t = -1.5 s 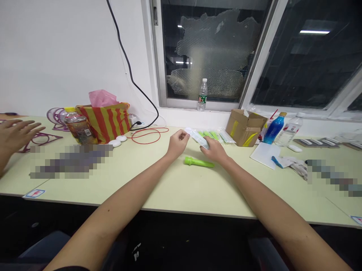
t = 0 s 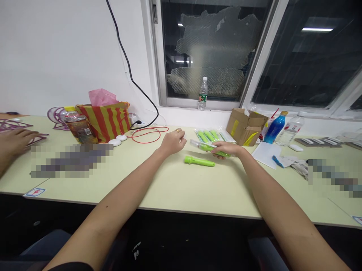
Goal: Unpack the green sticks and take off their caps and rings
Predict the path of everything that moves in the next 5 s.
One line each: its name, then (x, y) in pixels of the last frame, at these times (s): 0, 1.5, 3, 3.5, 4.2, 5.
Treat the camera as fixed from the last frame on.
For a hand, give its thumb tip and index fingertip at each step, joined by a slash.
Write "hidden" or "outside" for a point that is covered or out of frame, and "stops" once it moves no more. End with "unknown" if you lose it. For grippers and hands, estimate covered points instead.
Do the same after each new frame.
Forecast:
green plastic stick: (213, 150) (206, 144) (174, 141) (175, 142) stops
clear plastic wrapper: (208, 148) (202, 142) (228, 140) (232, 140) (230, 138) (229, 136)
clear plastic cap: (194, 143) (188, 137) (164, 131) stops
left hand: (182, 139)/(182, 141) (189, 141)/(190, 137) (160, 126)/(163, 129) (162, 128)/(164, 130) stops
right hand: (211, 153)/(215, 155) (210, 150)/(204, 143) (225, 138)/(222, 140) (236, 137)/(231, 135) (239, 143)/(235, 139) (237, 142)/(240, 142)

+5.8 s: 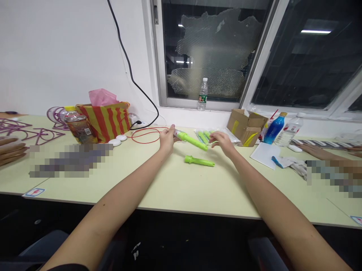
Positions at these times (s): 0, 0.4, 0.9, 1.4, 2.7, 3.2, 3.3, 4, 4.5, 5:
green plastic stick: (192, 141) (206, 149) (204, 151) (202, 152) (207, 154) (204, 152) (204, 151) (203, 150) (209, 157) (206, 153)
clear plastic cap: (176, 133) (188, 137) hidden hidden hidden hidden hidden hidden hidden hidden
left hand: (174, 124)/(173, 132) (193, 135)/(190, 135) (187, 145)/(189, 143) (184, 148)/(186, 144) (187, 148)/(191, 145) (186, 149)/(187, 146) (186, 149)/(187, 147) (185, 150)/(184, 148) (188, 143)/(192, 144) (188, 150)/(190, 147)
right hand: (213, 135)/(212, 138) (205, 155)/(203, 155) (200, 157)/(205, 157) (197, 156)/(200, 156) (200, 160)/(205, 158) (201, 152)/(201, 152) (201, 151)/(200, 151) (201, 148)/(199, 149) (199, 161)/(206, 159) (201, 157)/(204, 156)

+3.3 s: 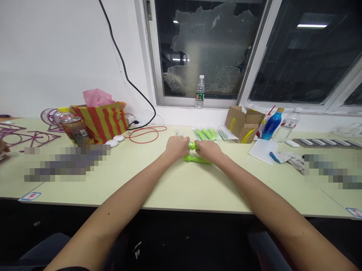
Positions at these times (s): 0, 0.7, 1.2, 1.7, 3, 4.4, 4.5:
green plastic stick: (202, 149) (201, 148) (207, 155) (204, 151) (209, 147) stops
clear plastic cap: hidden hidden hidden hidden (189, 139) (176, 135) (176, 135)
left hand: (184, 148)/(185, 145) (184, 148)/(183, 147) (186, 141)/(190, 142) (186, 149)/(188, 146) (195, 144)/(194, 134) (179, 129)/(177, 134) (178, 129)/(177, 133)
right hand: (199, 149)/(199, 149) (200, 146)/(197, 147) (197, 159)/(205, 157) (200, 155)/(203, 154) (205, 145)/(204, 145) stops

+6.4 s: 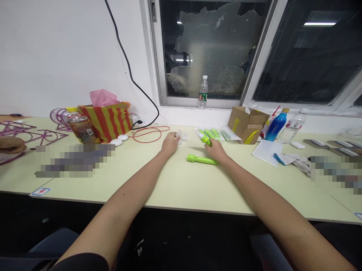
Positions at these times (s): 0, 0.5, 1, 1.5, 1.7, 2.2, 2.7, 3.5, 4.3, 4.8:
small white tip: (201, 135) (195, 138) (183, 133) (184, 139) (184, 139) (184, 139) (184, 139) (184, 139) (184, 138) hidden
left hand: (179, 137)/(178, 135) (192, 141)/(194, 136) (185, 133)/(185, 132) (184, 137)/(187, 136) (184, 137)/(187, 136) (183, 136)/(186, 134) (182, 136)/(186, 134) (181, 135)/(187, 132) (200, 150)/(201, 142) (199, 148)/(198, 143)

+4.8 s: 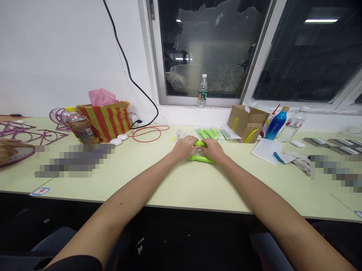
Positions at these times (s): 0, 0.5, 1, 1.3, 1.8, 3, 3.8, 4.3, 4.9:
left hand: (199, 147)/(198, 142) (195, 144)/(200, 141) (195, 141)/(200, 138) (196, 140)/(197, 135) (198, 139)/(201, 132) (194, 136)/(195, 139) (195, 138)/(193, 142) (198, 134)/(198, 134) (190, 136)/(194, 134)
right hand: (203, 147)/(203, 147) (201, 147)/(202, 147) (201, 147)/(202, 148) (200, 146)/(203, 149) (199, 140)/(201, 143) (199, 143)/(203, 144) (199, 146)/(205, 144) (198, 141)/(205, 142) (192, 140)/(199, 142)

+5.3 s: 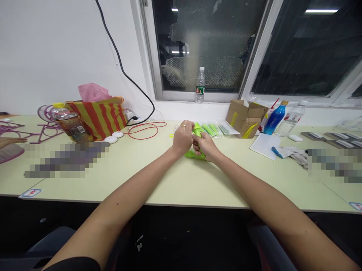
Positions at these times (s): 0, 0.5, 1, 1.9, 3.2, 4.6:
left hand: (189, 130)/(194, 129) (188, 128)/(191, 126) (185, 124)/(189, 123) (192, 126)/(193, 117) (189, 130)/(195, 127) (193, 133)/(193, 125)
right hand: (191, 136)/(198, 138) (190, 136)/(197, 137) (190, 135)/(194, 136) (193, 129)/(198, 133) (191, 131)/(197, 137) (194, 135)/(198, 138)

